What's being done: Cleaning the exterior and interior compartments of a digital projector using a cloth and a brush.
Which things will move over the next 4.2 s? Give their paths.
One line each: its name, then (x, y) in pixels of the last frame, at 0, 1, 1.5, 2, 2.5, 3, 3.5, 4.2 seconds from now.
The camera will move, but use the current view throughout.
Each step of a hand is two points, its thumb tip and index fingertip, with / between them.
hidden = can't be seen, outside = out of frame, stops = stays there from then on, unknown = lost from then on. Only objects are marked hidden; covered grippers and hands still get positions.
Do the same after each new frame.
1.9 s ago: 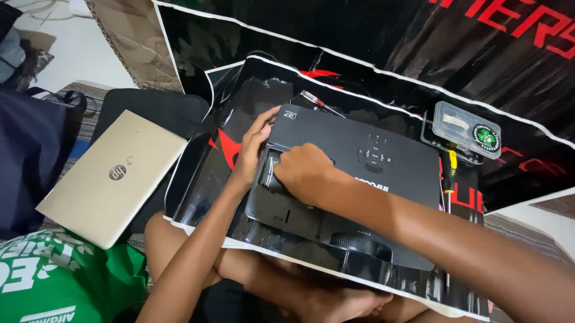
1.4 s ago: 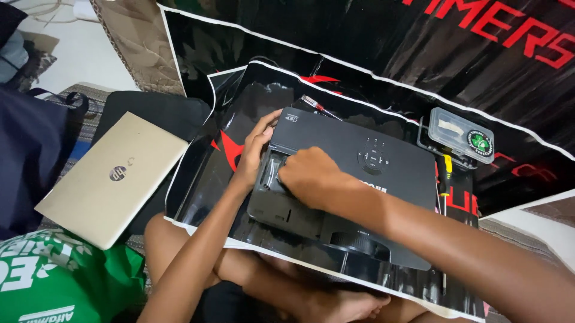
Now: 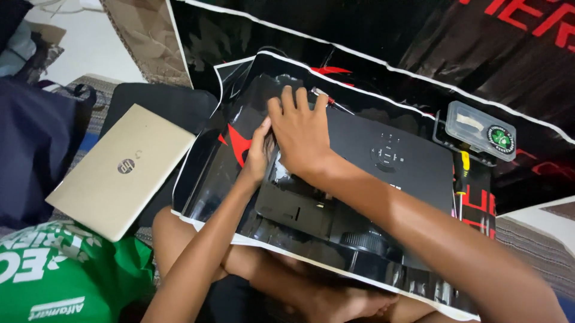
white cleaning cloth: (281, 169) (281, 169) (299, 142) (284, 152) (293, 174) (285, 168) (287, 169) (279, 168)
left hand: (269, 115)/(278, 104) (262, 114)/(274, 107) (263, 114)/(294, 104) (259, 114)/(292, 102) stops
right hand: (291, 148)/(278, 104) (296, 145)/(280, 98) (323, 142)/(309, 131) (292, 164)/(298, 179) (299, 172)/(291, 166) (300, 177)/(312, 186) (316, 187)/(319, 194) (301, 174)/(306, 187)

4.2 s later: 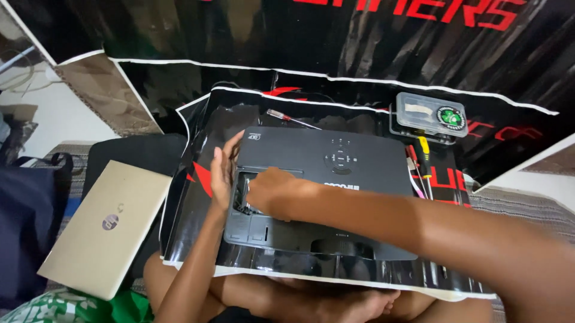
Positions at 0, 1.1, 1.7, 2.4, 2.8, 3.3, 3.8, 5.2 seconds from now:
black InFocus projector: (321, 192) (320, 195) (318, 194) (326, 202) (330, 189) (320, 171) (298, 163) (316, 156)
white cleaning cloth: (249, 193) (442, 179) (411, 215) stops
pink and white toothbrush: (417, 187) (417, 187) (421, 191) (421, 171) (426, 157) (410, 134) (328, 205) (283, 209)
left hand: (214, 150)/(242, 131) (237, 155)/(248, 135) (251, 146)/(250, 135) (248, 141)/(248, 141) (244, 119)/(265, 131) (242, 120)/(227, 142) (229, 129)/(234, 113) (232, 135)/(242, 106)
right hand: (270, 194)/(276, 206) (449, 177)/(446, 173) (426, 207)/(431, 204) (404, 177)/(413, 183) (395, 161)/(415, 156) (396, 145)/(408, 135) (351, 230)/(337, 202) (296, 210)/(305, 214)

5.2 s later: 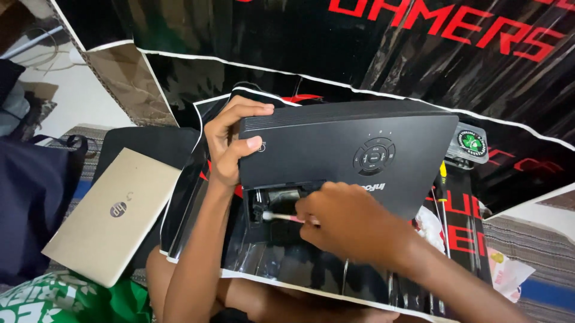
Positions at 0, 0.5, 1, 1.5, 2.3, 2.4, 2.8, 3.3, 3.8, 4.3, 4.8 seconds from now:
black InFocus projector: (341, 170) (343, 167) (342, 165) (344, 164) (363, 192) (365, 194) stops
pink and white toothbrush: (298, 219) (306, 197) (306, 211) (314, 219) (333, 205) (345, 217) (354, 217) (340, 210) (336, 202) (303, 198) (301, 198)
left hand: (259, 140)/(271, 113) (257, 142)/(271, 113) (256, 140)/(270, 113) (257, 137)/(271, 111) (293, 125)/(293, 136) (298, 125)/(294, 140) (302, 126)/(285, 144) (303, 126)/(285, 145) (303, 129)/(285, 148) (303, 127)/(295, 145) (302, 126)/(283, 146)
right hand: (312, 221)/(320, 226) (329, 215)/(328, 213) (339, 247)/(324, 244) (325, 247)/(324, 245) (350, 238)/(343, 219) (358, 244)/(352, 226) (371, 250)/(369, 231) (371, 223)/(380, 241) (371, 214)/(378, 233) (336, 206)/(331, 210) (347, 205)/(327, 209)

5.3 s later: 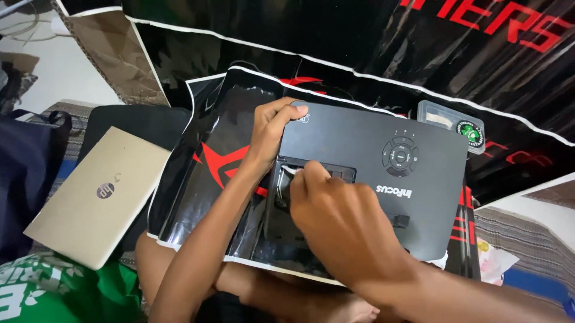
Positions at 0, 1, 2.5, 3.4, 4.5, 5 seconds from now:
pink and white toothbrush: (291, 170) (308, 175) (339, 198) (338, 213) (331, 223) (321, 216)
left hand: (304, 107)/(292, 127) (301, 112)/(310, 115) (300, 121)/(315, 112) (303, 125)/(315, 113) (306, 129)/(317, 114) (306, 129)/(317, 115)
right hand: (331, 188)/(321, 203) (344, 188)/(335, 194) (369, 226)/(353, 205) (360, 243)/(358, 213) (355, 241)/(341, 226) (356, 251)/(343, 227)

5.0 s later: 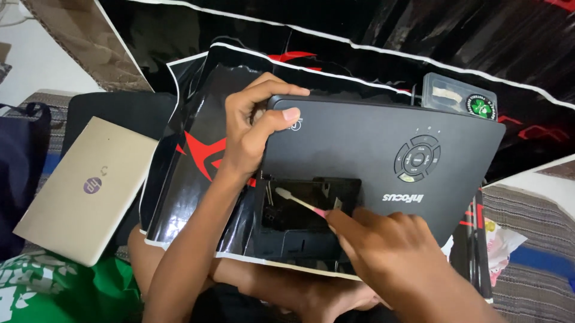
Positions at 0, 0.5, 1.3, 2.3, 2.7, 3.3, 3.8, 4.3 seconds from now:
pink and white toothbrush: (316, 210) (337, 211) (332, 234) (327, 231) (326, 230) (304, 209) (324, 216) (327, 219)
left hand: (294, 115)/(306, 97) (296, 121)/(309, 100) (301, 126)/(309, 102) (301, 125)/(309, 102) (300, 125)/(307, 102) (291, 113)/(302, 95) (291, 112)/(301, 95) (295, 117)/(303, 97)
right hand: (355, 247)/(341, 221) (372, 286)/(374, 237) (340, 251)/(350, 249) (345, 266)/(344, 235) (340, 272)/(340, 241) (351, 239)/(325, 215) (364, 252)/(340, 213) (358, 256)/(346, 228)

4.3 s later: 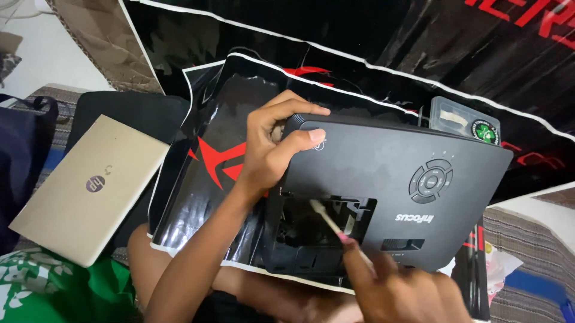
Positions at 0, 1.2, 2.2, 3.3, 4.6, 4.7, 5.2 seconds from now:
black InFocus projector: (385, 196) (372, 187) (378, 194) (379, 193) (375, 188) stops
white cleaning cloth: (447, 267) (428, 268) (292, 186) (300, 196) (290, 201) (288, 203) (289, 210)
pink and white toothbrush: (341, 235) (462, 262) stops
left hand: (319, 133)/(328, 115) (297, 108)/(298, 123) (301, 112)/(313, 105) (301, 121)/(311, 113) (297, 116)/(308, 113) stops
right hand: (367, 272)/(356, 244) (417, 265)/(434, 270) (307, 219)/(319, 234) (263, 277)/(302, 235) (278, 242)/(301, 243) (293, 220)/(296, 225) (294, 215)/(304, 226)

